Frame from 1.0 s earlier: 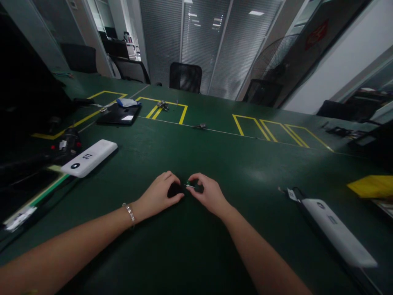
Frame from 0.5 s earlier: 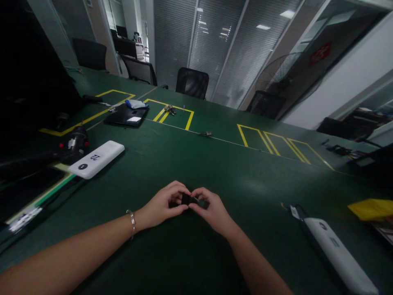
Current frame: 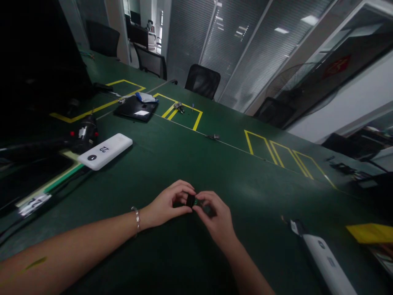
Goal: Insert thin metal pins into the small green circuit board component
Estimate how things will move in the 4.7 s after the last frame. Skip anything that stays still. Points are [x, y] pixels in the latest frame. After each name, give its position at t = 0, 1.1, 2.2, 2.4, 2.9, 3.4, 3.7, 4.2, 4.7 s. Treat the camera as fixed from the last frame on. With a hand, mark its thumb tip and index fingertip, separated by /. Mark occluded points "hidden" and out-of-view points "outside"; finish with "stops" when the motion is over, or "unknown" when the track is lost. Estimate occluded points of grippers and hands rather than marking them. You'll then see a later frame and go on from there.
left hand: [191, 212]/[197, 198] [192, 218]/[200, 199] [196, 202]/[202, 197] [196, 205]/[200, 188] [193, 208]/[199, 200] [193, 210]/[201, 200] [191, 210]/[199, 201] [192, 209]/[202, 198] [191, 197]/[197, 192]
right hand: [196, 208]/[198, 199] [194, 209]/[194, 203] [206, 206]/[204, 199] [202, 204]/[200, 201] [200, 205]/[198, 203] [199, 208]/[197, 202] [198, 208]/[196, 202] [197, 205]/[196, 200] [208, 202]/[201, 196]

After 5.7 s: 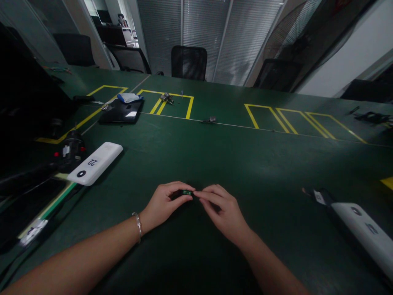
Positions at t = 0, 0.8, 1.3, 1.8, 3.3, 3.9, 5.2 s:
small black casing with green circuit board: [186, 193] [186, 189] [188, 192] [181, 188] [188, 193] [188, 198] [193, 197]
thin metal pin: [194, 193] [194, 189] [194, 197] [197, 190] [195, 193] [205, 186] [201, 187]
left hand: [192, 197]/[196, 191] [190, 194]/[192, 187] [193, 201]/[191, 191] [187, 191]/[187, 185] [192, 197]/[196, 191] [192, 200]/[196, 198] [193, 205]/[200, 191]
right hand: [204, 200]/[192, 192] [204, 199]/[194, 189] [201, 203]/[193, 199] [204, 197]/[198, 193] [204, 199]/[194, 194] [211, 191]/[203, 187] [206, 203]/[204, 196]

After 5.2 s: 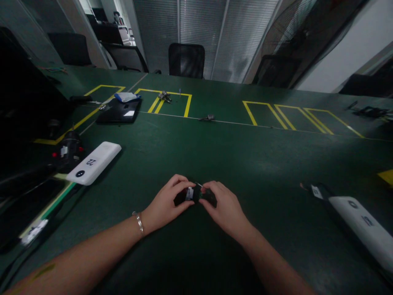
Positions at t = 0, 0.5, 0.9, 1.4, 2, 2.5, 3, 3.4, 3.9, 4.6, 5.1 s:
thin metal pin: [200, 184] [205, 181] [203, 184] [199, 187] [195, 190] [199, 186] [200, 182] [196, 190] [196, 192] [195, 194] [195, 195]
left hand: [191, 202]/[198, 187] [191, 200]/[195, 181] [193, 204]/[199, 187] [194, 205]/[198, 189] [193, 199]/[198, 191] [191, 197]/[195, 190] [189, 191]/[196, 182] [188, 189]/[195, 184] [191, 198]/[196, 187] stops
right hand: [204, 200]/[203, 193] [203, 198]/[203, 190] [198, 202]/[198, 193] [199, 201]/[196, 192] [196, 201]/[192, 194] [200, 197]/[198, 189] [206, 191]/[198, 189] [202, 194]/[197, 197] [202, 195]/[196, 196] [201, 197]/[195, 198] [200, 197]/[195, 199]

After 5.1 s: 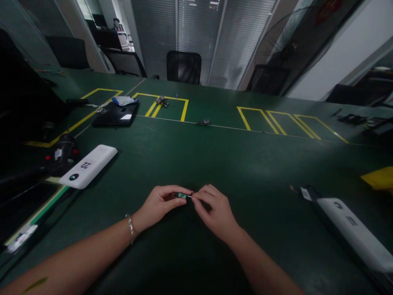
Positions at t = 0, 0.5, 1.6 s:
small black casing with green circuit board: [182, 196] [180, 189] [175, 206]
thin metal pin: [190, 197] [192, 194] [192, 204]
left hand: [186, 202]/[192, 192] [185, 194]/[185, 182] [180, 214]/[181, 201]
right hand: [195, 199]/[190, 201] [197, 196]/[193, 200] [197, 212]/[192, 209]

